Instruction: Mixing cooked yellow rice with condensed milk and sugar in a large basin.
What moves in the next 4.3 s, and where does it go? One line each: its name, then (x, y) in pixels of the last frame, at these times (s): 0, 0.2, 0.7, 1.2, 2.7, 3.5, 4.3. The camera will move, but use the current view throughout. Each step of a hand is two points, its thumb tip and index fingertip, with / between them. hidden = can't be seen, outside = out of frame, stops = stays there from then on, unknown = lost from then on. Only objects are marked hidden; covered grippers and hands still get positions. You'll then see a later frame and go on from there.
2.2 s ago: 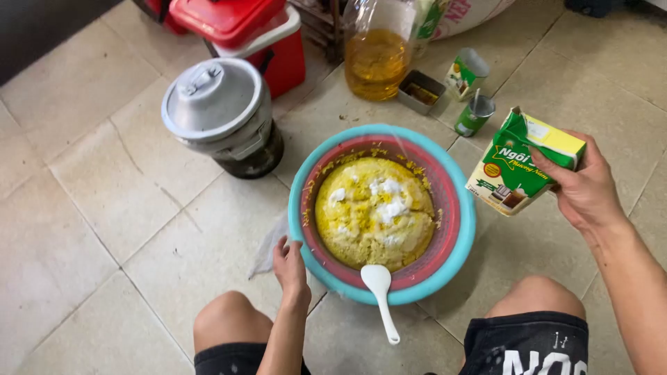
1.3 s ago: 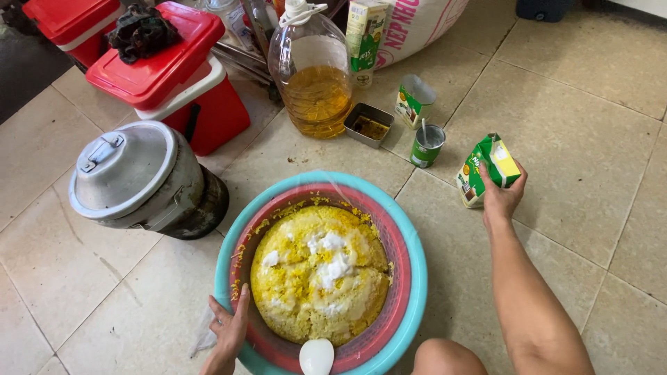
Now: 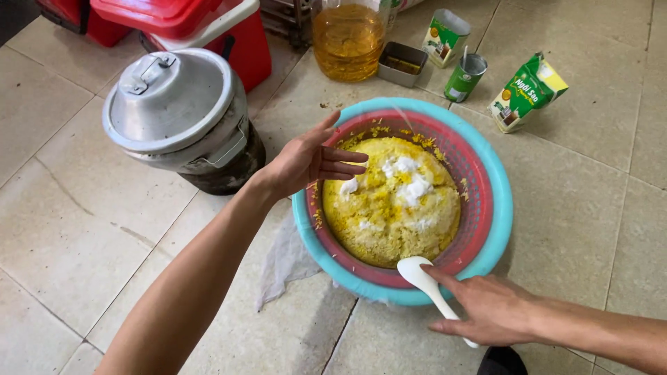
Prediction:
white plastic rice paddle: (430, 289) (422, 286) (405, 230) (410, 218) (411, 144) (406, 159) (377, 192)
left hand: (330, 125)/(342, 114) (342, 140)/(344, 108) (366, 160)/(391, 110) (403, 175)/(404, 159) (377, 152)/(392, 150) (333, 174)/(338, 179) (300, 182)/(293, 180)
right hand: (433, 326)/(420, 263) (460, 312)/(425, 272) (441, 220)/(431, 221) (437, 220)/(423, 219) (399, 180)/(395, 176) (421, 198)/(418, 186) (417, 186)/(383, 182)

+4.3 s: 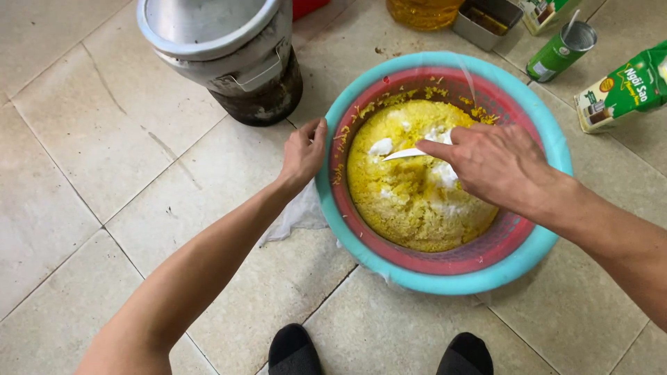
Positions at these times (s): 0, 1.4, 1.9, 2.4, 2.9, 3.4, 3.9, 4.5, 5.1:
white plastic rice paddle: (409, 153) (408, 196) (411, 193) (418, 173) (397, 179) (367, 166) (378, 123) (373, 142) (365, 137)
right hand: (460, 157)/(419, 143) (445, 189)/(409, 184) (450, 185)/(412, 185) (456, 163)/(417, 163) (427, 164)/(402, 170) (386, 153)/(375, 157) (423, 109)/(384, 114) (421, 139)/(382, 130) (414, 143)/(378, 125)

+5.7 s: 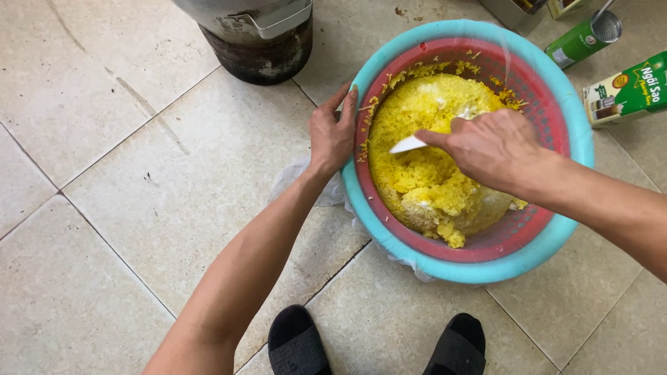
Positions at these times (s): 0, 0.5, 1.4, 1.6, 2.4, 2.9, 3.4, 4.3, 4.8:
white plastic rice paddle: (410, 144) (437, 138) (448, 174) (487, 144) (452, 138) (423, 116) (449, 108) (423, 165) (440, 167)
left hand: (356, 89)/(349, 83) (356, 89)/(349, 82) (360, 63)/(363, 78) (359, 62)/(365, 81) (349, 87)/(357, 103) stops
right hand: (460, 135)/(415, 126) (498, 145)/(453, 126) (496, 169)/(454, 154) (558, 153)/(501, 137) (479, 132)/(457, 126) (457, 104)/(437, 105) (486, 115)/(467, 95) (439, 163)/(422, 162) (384, 149)/(385, 152)

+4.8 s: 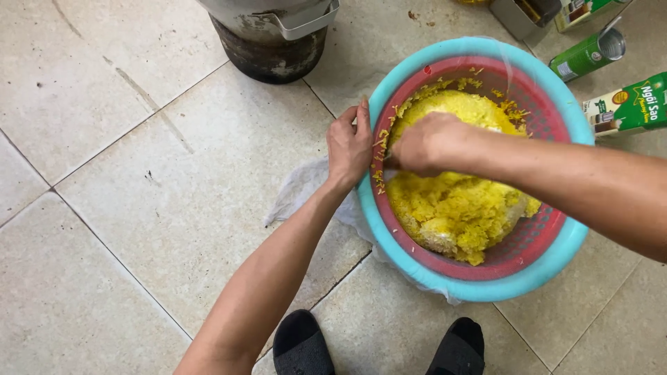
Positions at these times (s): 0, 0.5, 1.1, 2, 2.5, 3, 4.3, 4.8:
white plastic rice paddle: (453, 184) (470, 188) (425, 143) (449, 202) (438, 193) (417, 146) (475, 188) (473, 168)
turquoise basin with red colander of yellow rice: (474, 169) (474, 170) (481, 170) (473, 183) (468, 178) (473, 180) (472, 184) (478, 182)
left hand: (364, 99)/(370, 115) (366, 100)/(370, 116) (366, 102)/(370, 122) (354, 157)/(360, 160) stops
right hand: (398, 163)/(397, 165) (506, 189)/(474, 181) (441, 147)/(422, 142) (471, 211)/(452, 198) (457, 198)/(438, 186) (438, 155)/(418, 144) (499, 198)/(479, 178) (487, 173)/(481, 170)

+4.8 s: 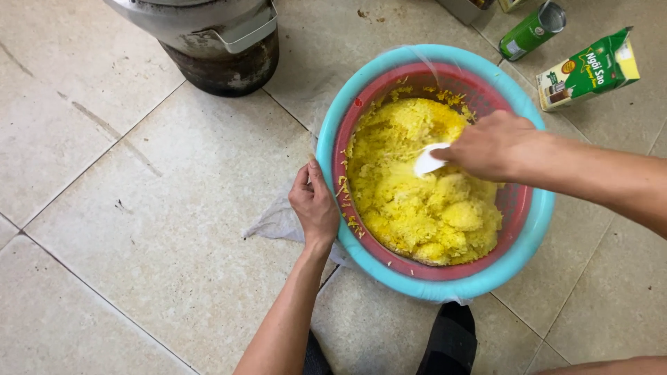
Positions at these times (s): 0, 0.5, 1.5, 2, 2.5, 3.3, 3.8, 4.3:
white plastic rice paddle: (431, 158) (424, 164) (377, 153) (370, 154) (407, 217) (434, 220) (407, 191) (381, 164)
turquoise basin with red colander of yellow rice: (435, 172) (436, 175) (448, 188) (443, 180) (432, 177) (432, 179) stops
left hand: (311, 164)/(324, 168) (312, 163)/(324, 176) (332, 128)/(331, 153) (313, 130)/(328, 155) (311, 136)/(326, 159) (328, 137)/(326, 145) stops
right hand: (444, 161)/(439, 159) (442, 170)/(427, 162) (403, 155)/(385, 147) (386, 160)/(381, 163) (425, 217)/(405, 208) (455, 227)/(433, 214) (427, 199)/(411, 181) (396, 171)/(390, 172)

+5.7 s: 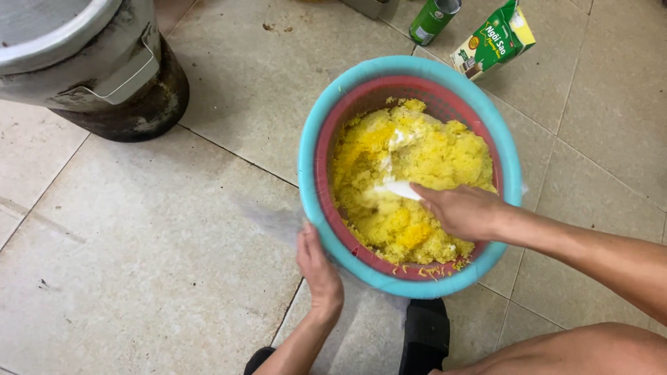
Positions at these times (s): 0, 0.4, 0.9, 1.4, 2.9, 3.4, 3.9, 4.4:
white plastic rice paddle: (401, 190) (398, 176) (370, 155) (341, 173) (374, 201) (436, 148) (404, 208) (437, 171)
left hand: (305, 227)/(324, 234) (305, 133)/(279, 123) (321, 109)/(317, 107) (318, 110)/(315, 109) (312, 131)/(307, 130) (307, 139)/(304, 137) (290, 175)/(290, 173) (291, 175)/(291, 173)
right hand: (426, 206)/(413, 183) (415, 186)/(402, 174) (389, 156)/(373, 147) (359, 170)/(338, 175) (396, 205)/(389, 202) (463, 161)/(446, 143) (447, 218)/(402, 208) (464, 194)/(448, 173)

